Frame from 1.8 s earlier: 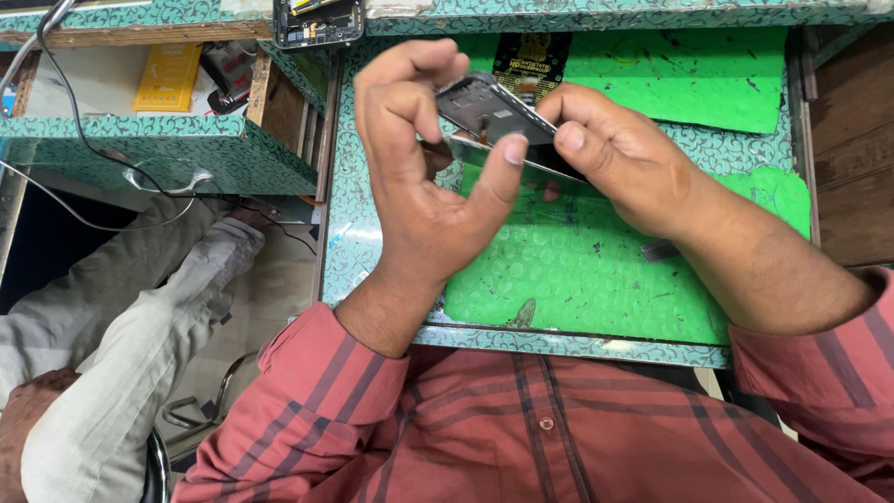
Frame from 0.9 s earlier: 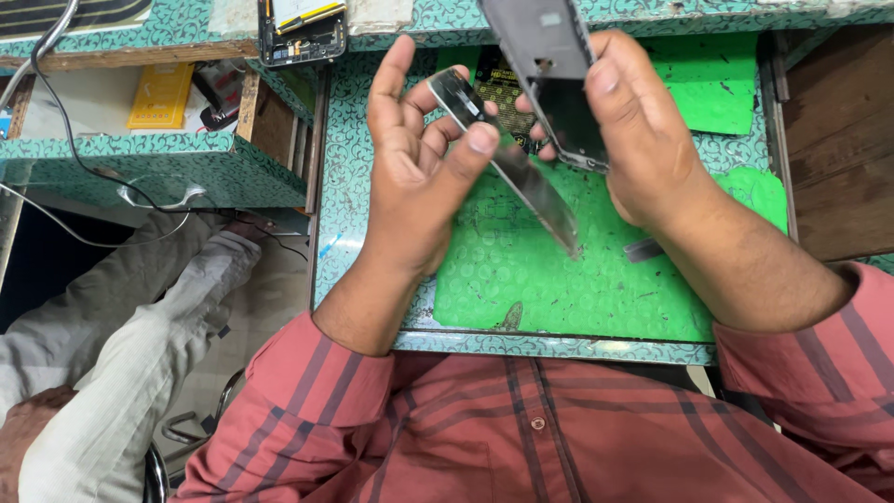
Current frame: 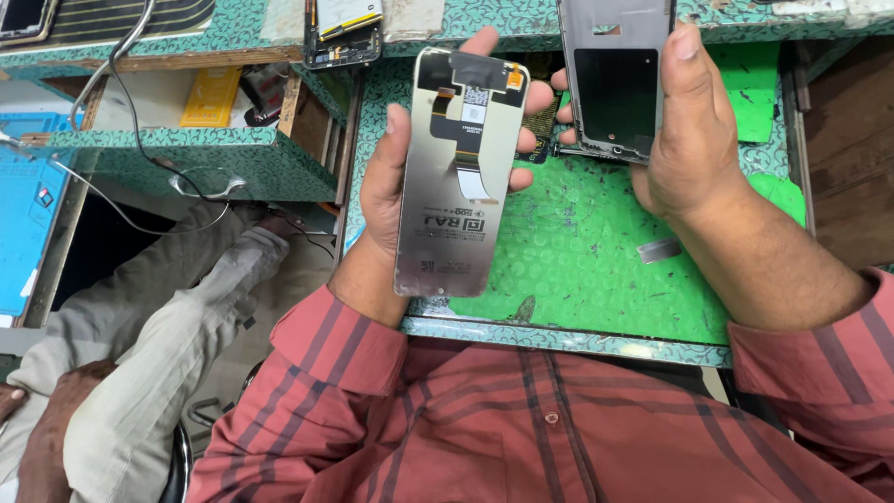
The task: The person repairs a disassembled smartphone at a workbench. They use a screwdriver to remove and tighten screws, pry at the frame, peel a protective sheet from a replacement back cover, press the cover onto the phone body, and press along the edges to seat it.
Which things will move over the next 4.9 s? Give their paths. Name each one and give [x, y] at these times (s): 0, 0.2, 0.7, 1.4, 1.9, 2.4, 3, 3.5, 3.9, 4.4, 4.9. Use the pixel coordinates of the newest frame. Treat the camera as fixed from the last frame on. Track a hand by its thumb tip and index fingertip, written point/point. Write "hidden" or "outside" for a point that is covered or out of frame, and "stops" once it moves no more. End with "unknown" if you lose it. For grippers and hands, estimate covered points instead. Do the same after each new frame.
gray phone midframe: [615, 59] [615, 59] [620, 46] [623, 37] [630, 34] [627, 35] [631, 32] [626, 36] [613, 49] [606, 77] [606, 48]
phone display panel with flex cable: [458, 173] [461, 169] [468, 177] [375, 223] [378, 276] [385, 275] [375, 214] [94, 209] outside outside outside
left hand: [383, 102]/[478, 48] [392, 93]/[489, 49] [417, 90]/[510, 55] [318, 136]/[427, 82] [363, 189]/[471, 135] [376, 188]/[483, 135] [310, 128]/[385, 59] [75, 55]/[18, 46] outside outside outside
right hand: [696, 46]/[592, 44] [694, 48]/[595, 45] [699, 43]/[606, 36] [689, 51]/[591, 43] [704, 52]/[600, 42] [702, 52]/[601, 42] [698, 48]/[597, 40] [690, 38]/[596, 30] [662, 55]/[582, 60] [623, 68]/[585, 62] [647, 57]/[577, 61]

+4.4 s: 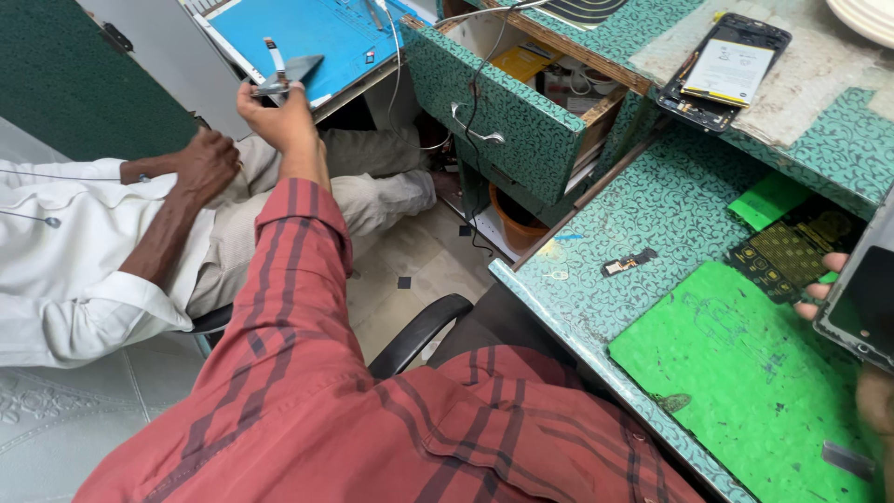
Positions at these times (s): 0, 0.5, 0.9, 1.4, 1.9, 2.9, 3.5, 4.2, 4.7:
gray phone midframe: [866, 286] outside [869, 268] [867, 269] [822, 270] [808, 266] [846, 242] [858, 269] [834, 317]
phone display panel with flex cable: [288, 75] [321, 88] hidden hidden hidden hidden hidden hidden hidden
small charging-port circuit board: hidden hidden hidden hidden hidden hidden hidden [864, 210] [867, 251]
left hand: [289, 59]/[225, 59] [306, 101]/[265, 91] [486, 105]/[509, 112] outside [851, 220]/[875, 209] [856, 210]/[864, 210] [849, 211]/[875, 203] [823, 196]/[827, 218] [826, 233]/[824, 247]
right hand: outside/[849, 262] outside/[861, 255] outside/[826, 247] outside/[811, 260] [832, 285]/[796, 281] [806, 285]/[800, 282] [846, 280]/[837, 231] [798, 272]/outside [845, 268]/[887, 261]

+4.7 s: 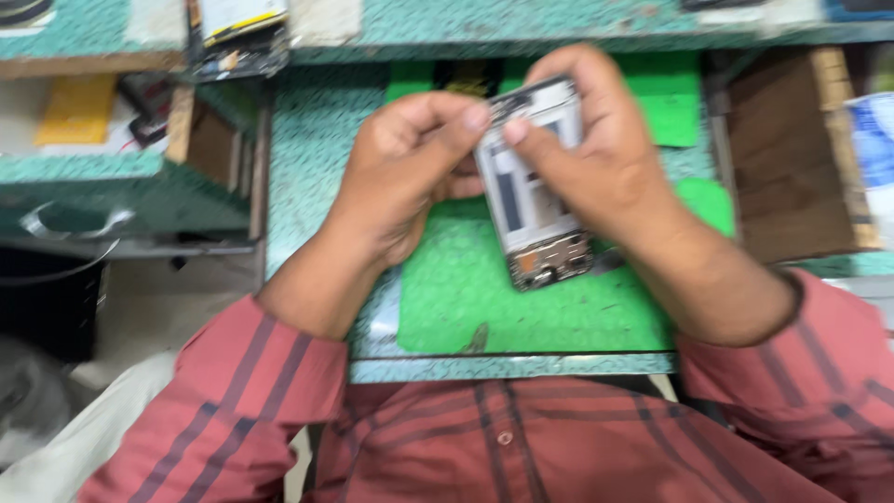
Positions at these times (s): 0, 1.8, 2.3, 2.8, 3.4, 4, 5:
gray phone midframe: [536, 184] [457, 194] [471, 212] [544, 268] [528, 277] [531, 259] [503, 254]
small charging-port circuit board: [511, 103] [442, 168] [466, 186] [557, 178] [553, 174] [548, 170] [542, 166]
left hand: [469, 114]/[483, 120] [442, 140]/[439, 151] [454, 168]/[455, 169] [533, 159]/[534, 174] [527, 166]/[528, 154] [512, 153]/[507, 174] [541, 191]/[507, 197]

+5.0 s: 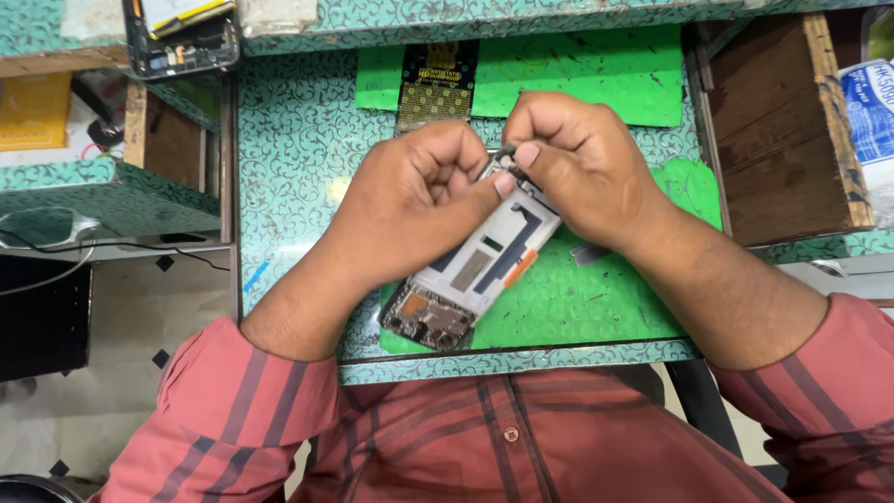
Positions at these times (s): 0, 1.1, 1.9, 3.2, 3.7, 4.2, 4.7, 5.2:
gray phone midframe: [472, 254] [485, 259] [486, 260] [467, 212] [464, 221] [478, 214] [486, 206] [504, 195]
small charging-port circuit board: [508, 161] hidden hidden [489, 120] [490, 128] [485, 121] [489, 116] [500, 104]
left hand: [507, 187]/[473, 195] [516, 195]/[485, 220] [520, 187]/[478, 213] [454, 101]/[493, 150] [457, 109]/[497, 152] [455, 110]/[493, 150] [453, 112]/[497, 136] [489, 150]/[508, 96]
right hand: [523, 150]/[523, 163] [512, 164]/[543, 194] [513, 151]/[548, 182] [517, 133]/[515, 112] [516, 141]/[528, 136] [509, 138]/[535, 134] [516, 128]/[539, 125] [516, 115]/[532, 96]

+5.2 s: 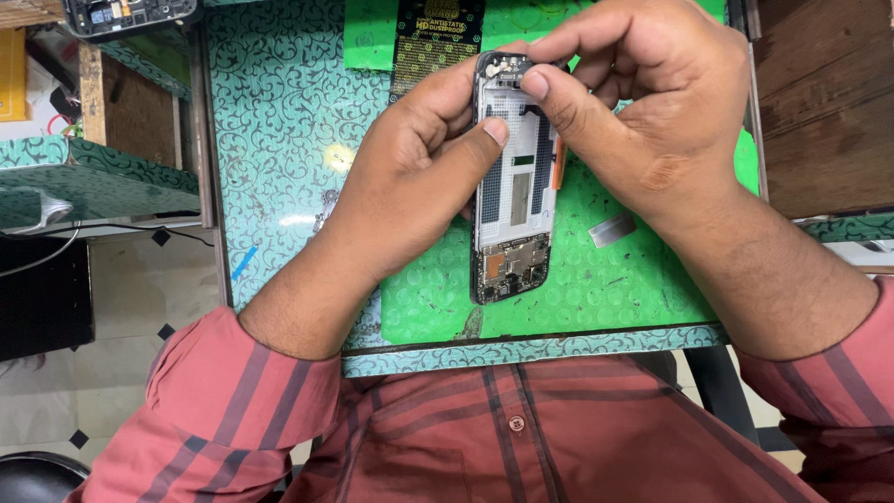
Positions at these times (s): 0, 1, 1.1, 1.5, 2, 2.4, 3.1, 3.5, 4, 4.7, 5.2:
gray phone midframe: [517, 179] [521, 179] [524, 180] [522, 186] [512, 177] [510, 172] [507, 173] [513, 184] [510, 196] [474, 129] [486, 80]
small charging-port circuit board: [514, 68] [536, 74] [540, 83] [543, 106] [538, 122] [536, 76] [520, 75] [512, 70] outside outside outside
left hand: [500, 125]/[523, 58] [506, 136]/[520, 39] [508, 138]/[521, 42] [508, 136]/[521, 49] [494, 128]/[497, 43] [491, 113]/[474, 44] [485, 102]/[471, 95] [497, 120]/[491, 114] [487, 134]/[483, 110] [427, 95]/outside [416, 86]/outside
right hand: [533, 82]/[553, 57] [529, 93]/[542, 67] [526, 94]/[543, 79] [517, 116]/[539, 98] [513, 136]/[534, 119] [522, 97]/[523, 74] [533, 84]/[539, 80] [524, 79]/[539, 79] outside [488, 176]/outside [494, 183]/outside

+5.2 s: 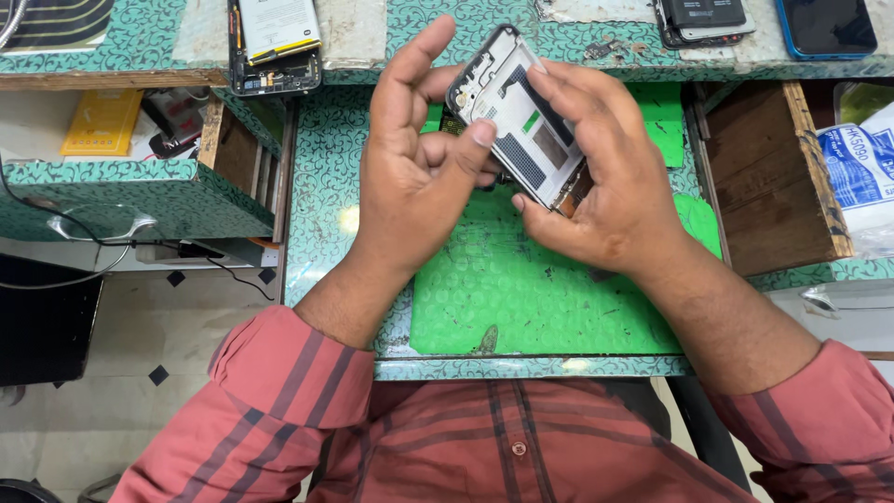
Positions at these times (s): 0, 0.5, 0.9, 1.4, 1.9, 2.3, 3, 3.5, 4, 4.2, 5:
gray phone midframe: [524, 126] [533, 118] [534, 164] [523, 181] [523, 177] [537, 155] [527, 163] [522, 172] [526, 182] [521, 176] [506, 182]
left hand: [480, 125]/[434, 39] [447, 94]/[472, 61] [480, 116]/[486, 77] [497, 133]/[501, 82] [497, 137]/[518, 98] [499, 135]/[503, 113] [500, 140]/[513, 133] [494, 132]/[507, 126] [480, 111]/[503, 121] [480, 126]/[495, 131] [430, 102]/[465, 121]
right hand: [521, 201]/[543, 79] [528, 195]/[551, 79] [596, 190]/[500, 140] [583, 187]/[483, 174] [576, 165]/[491, 175] [550, 197]/[521, 150] [559, 196]/[506, 176] [556, 187]/[499, 189] [575, 174]/[496, 187] [566, 186]/[496, 188] [542, 183]/[488, 195]

